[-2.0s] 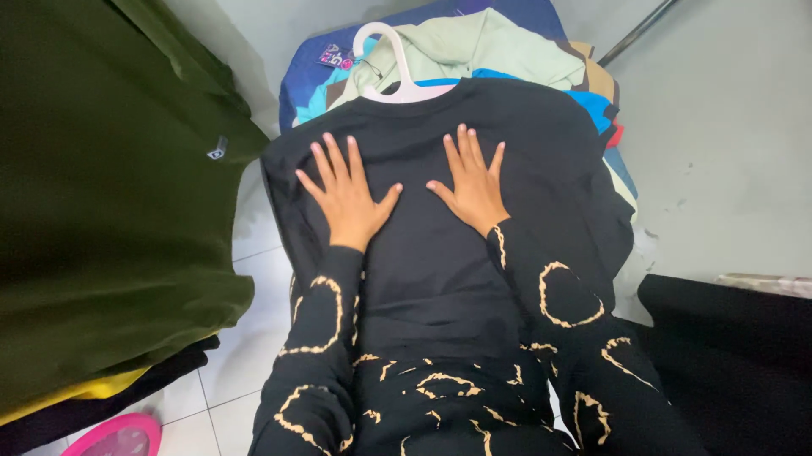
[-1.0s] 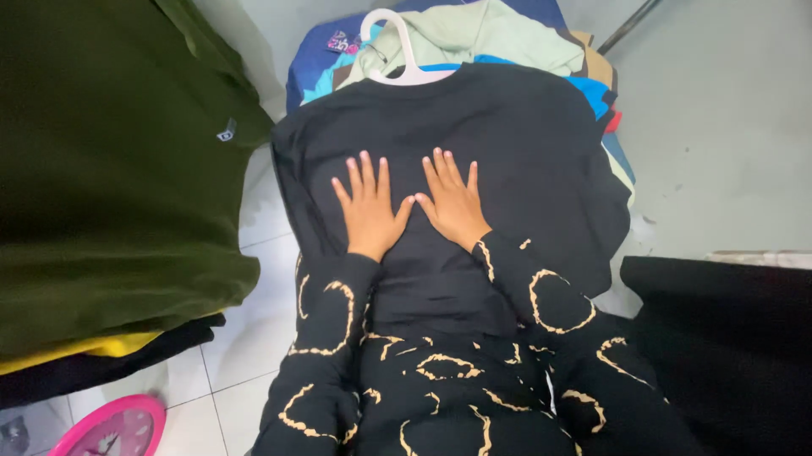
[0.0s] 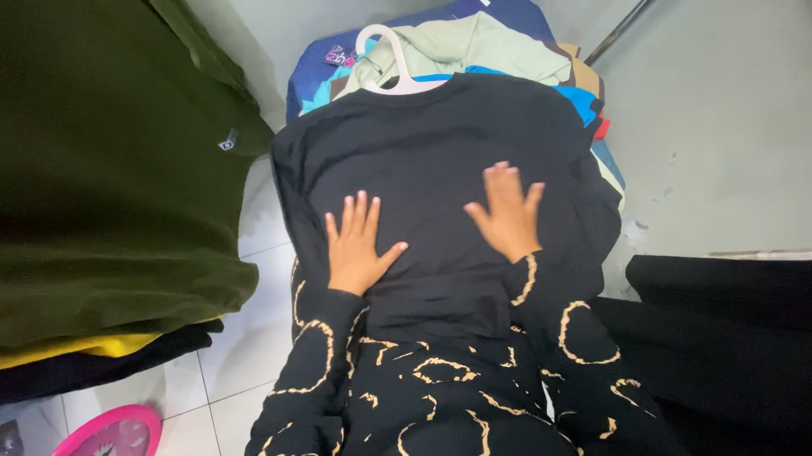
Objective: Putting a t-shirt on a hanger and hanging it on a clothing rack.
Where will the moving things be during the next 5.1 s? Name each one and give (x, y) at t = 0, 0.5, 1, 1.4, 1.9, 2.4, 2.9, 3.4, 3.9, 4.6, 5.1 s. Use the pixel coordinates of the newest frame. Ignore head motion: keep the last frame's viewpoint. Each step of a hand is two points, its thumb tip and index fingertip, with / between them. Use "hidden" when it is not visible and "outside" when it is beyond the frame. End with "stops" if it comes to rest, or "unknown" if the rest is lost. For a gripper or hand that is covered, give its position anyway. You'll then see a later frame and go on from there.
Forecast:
black long-sleeve t-shirt on a white-pink hanger: (431, 205) (429, 196) (421, 180) (427, 176) (432, 181) (439, 185) (444, 253) (439, 278) (465, 237) (435, 177) (429, 193)
left hand: (405, 244)/(374, 198) (420, 207)/(385, 162) (396, 169)/(358, 123) (389, 150)/(353, 104) (391, 151)/(355, 107) (418, 162)/(376, 122) (441, 174)/(368, 162) (403, 230)/(387, 166) (374, 250)/(400, 177) (273, 92)/(254, 28) (388, 276)/(352, 280)
right hand: (470, 207)/(492, 169) (435, 192)/(459, 150) (437, 151)/(465, 107) (441, 122)/(466, 77) (473, 83)/(474, 51) (478, 72)/(480, 55) (461, 222)/(461, 202) (464, 202)/(460, 184) (505, 126)/(490, 110) (614, 111)/(660, 86) (536, 198)/(554, 211)

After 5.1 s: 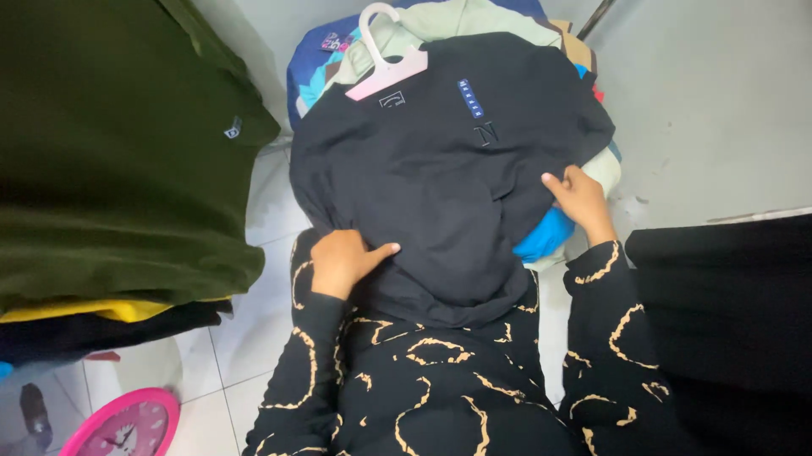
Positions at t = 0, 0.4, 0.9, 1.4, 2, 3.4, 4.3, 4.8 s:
black long-sleeve t-shirt on a white-pink hanger: (438, 171) (439, 169) (431, 191) (442, 206) (435, 199) (436, 217) stops
left hand: (396, 248)/(361, 253) (372, 229)/(367, 228) (341, 252)/(323, 236) (376, 271)/(351, 239) (394, 264)/(393, 254) (418, 192)/(380, 151) stops
right hand: (544, 179)/(562, 192) (580, 155)/(561, 138) (658, 169)/(671, 171) (540, 185)/(558, 151) (559, 188)/(560, 179) (420, 121)/(411, 104) (462, 135)/(478, 103) (409, 183)/(425, 142)

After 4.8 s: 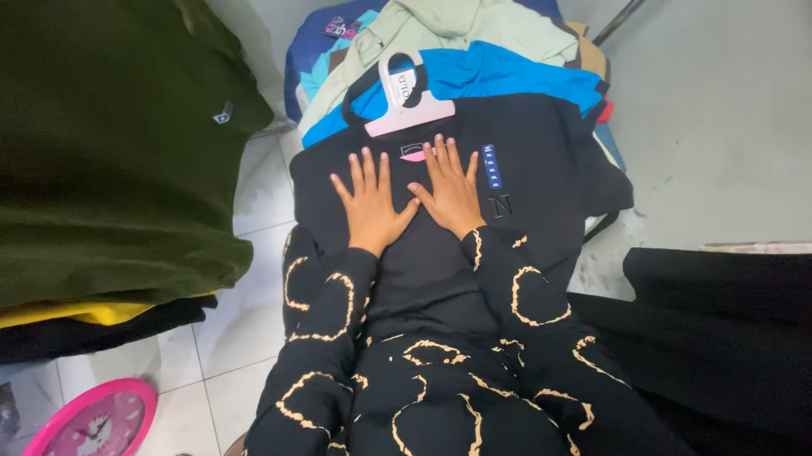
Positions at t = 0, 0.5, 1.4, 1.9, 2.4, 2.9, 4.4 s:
black long-sleeve t-shirt on a white-pink hanger: (438, 228) (433, 231) (440, 236) (446, 233) (454, 226) (457, 221) (445, 231)
left hand: (417, 198)/(381, 154) (380, 195)/(337, 158) (427, 233)/(395, 190) (440, 249)/(418, 201) (449, 208)/(421, 163) (443, 200)/(418, 157) (426, 197)/(390, 152)
right hand: (410, 185)/(429, 142) (410, 184)/(427, 142) (427, 241)/(433, 198) (425, 246)/(430, 205) (476, 185)/(503, 144) (504, 170)/(544, 126) (423, 196)/(444, 153)

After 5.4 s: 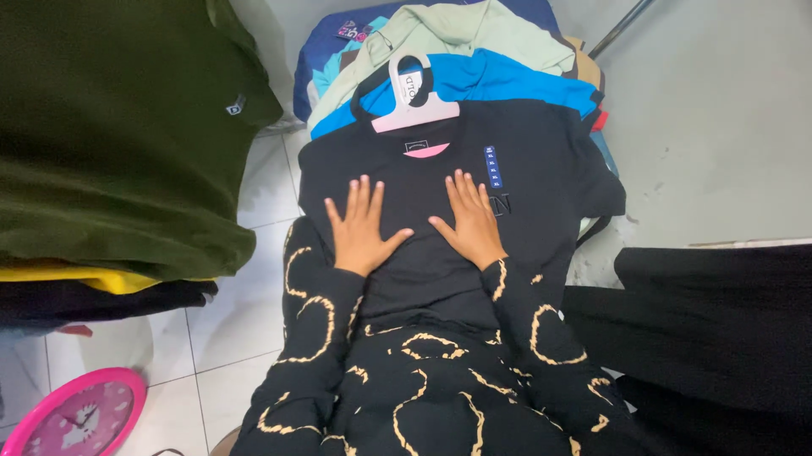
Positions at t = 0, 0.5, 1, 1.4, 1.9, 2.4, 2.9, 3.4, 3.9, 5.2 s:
black long-sleeve t-shirt on a white-pink hanger: (434, 225) (439, 227) (438, 225) (440, 230) (435, 226) (437, 224) (438, 220) (438, 226) (436, 229) (432, 205)
left hand: (412, 234)/(380, 183) (445, 240)/(418, 189) (426, 259)/(405, 210) (440, 226)/(413, 183) (422, 245)/(401, 201) (416, 201)/(383, 159) (396, 210)/(363, 170) (408, 193)/(374, 149) (397, 187)/(366, 147) (374, 161)/(358, 119)
right hand: (430, 218)/(450, 175) (413, 223)/(424, 184) (426, 245)/(439, 203) (423, 209)/(438, 174) (430, 231)/(444, 193) (463, 172)/(488, 140) (481, 183)/(511, 147) (479, 148)/(507, 114) (484, 145)/(511, 111) (468, 133)/(471, 100)

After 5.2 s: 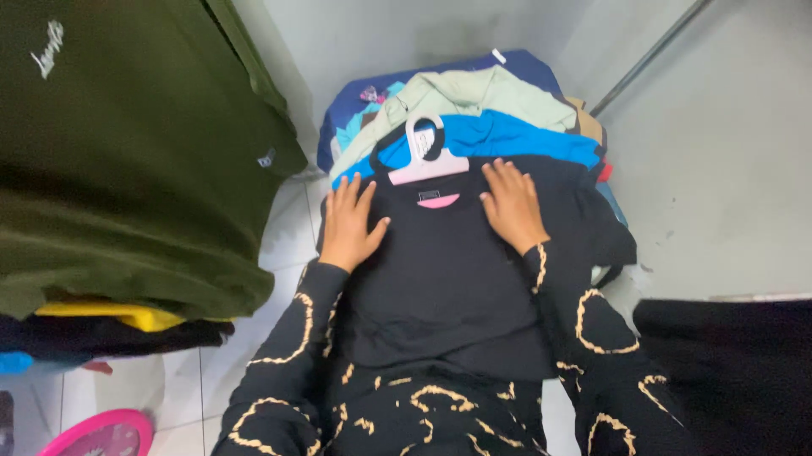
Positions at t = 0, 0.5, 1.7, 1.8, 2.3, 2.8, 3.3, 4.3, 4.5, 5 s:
black long-sleeve t-shirt on a white-pink hanger: (444, 269) (442, 263) (347, 80) (299, 58) (226, 30) (217, 38) (212, 52) (117, 88) (97, 95) (47, 112)
left hand: (388, 225)/(375, 187) (396, 211)/(377, 172) outside outside outside outside outside outside outside outside
right hand: (481, 199)/(484, 168) (494, 166)/(494, 142) outside outside outside outside outside outside outside outside

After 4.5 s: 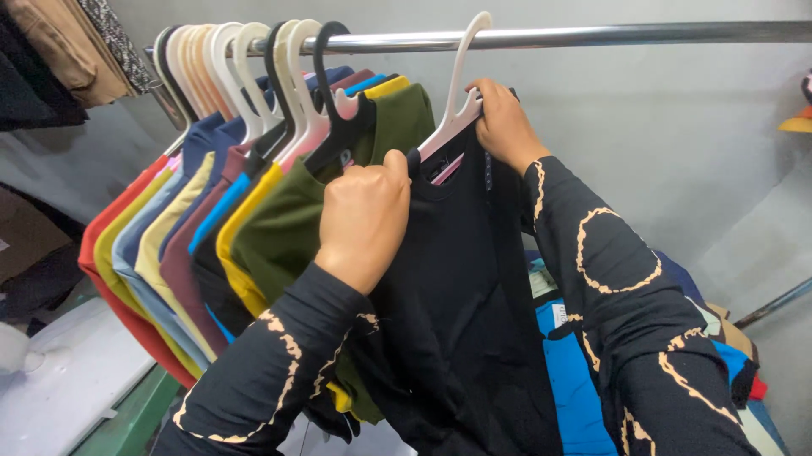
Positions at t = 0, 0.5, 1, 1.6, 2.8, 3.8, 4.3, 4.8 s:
black long-sleeve t-shirt on a white-pink hanger: (457, 291) (426, 292) (397, 287) (384, 285) (391, 284) (379, 268) (382, 263) (356, 255)
left hand: (397, 175)/(386, 187) (366, 188)/(344, 196) (324, 187)/(307, 198) (315, 190)/(294, 194) (340, 329)/(365, 275) (360, 280)/(369, 237) (357, 250)/(338, 195) (292, 243)/(293, 205)
right hand: (487, 112)/(471, 88) (448, 115)/(434, 74) (424, 116)/(406, 61) (417, 128)/(429, 80) (456, 241)/(441, 210) (400, 243)/(407, 206) (449, 123)/(453, 95) unknown

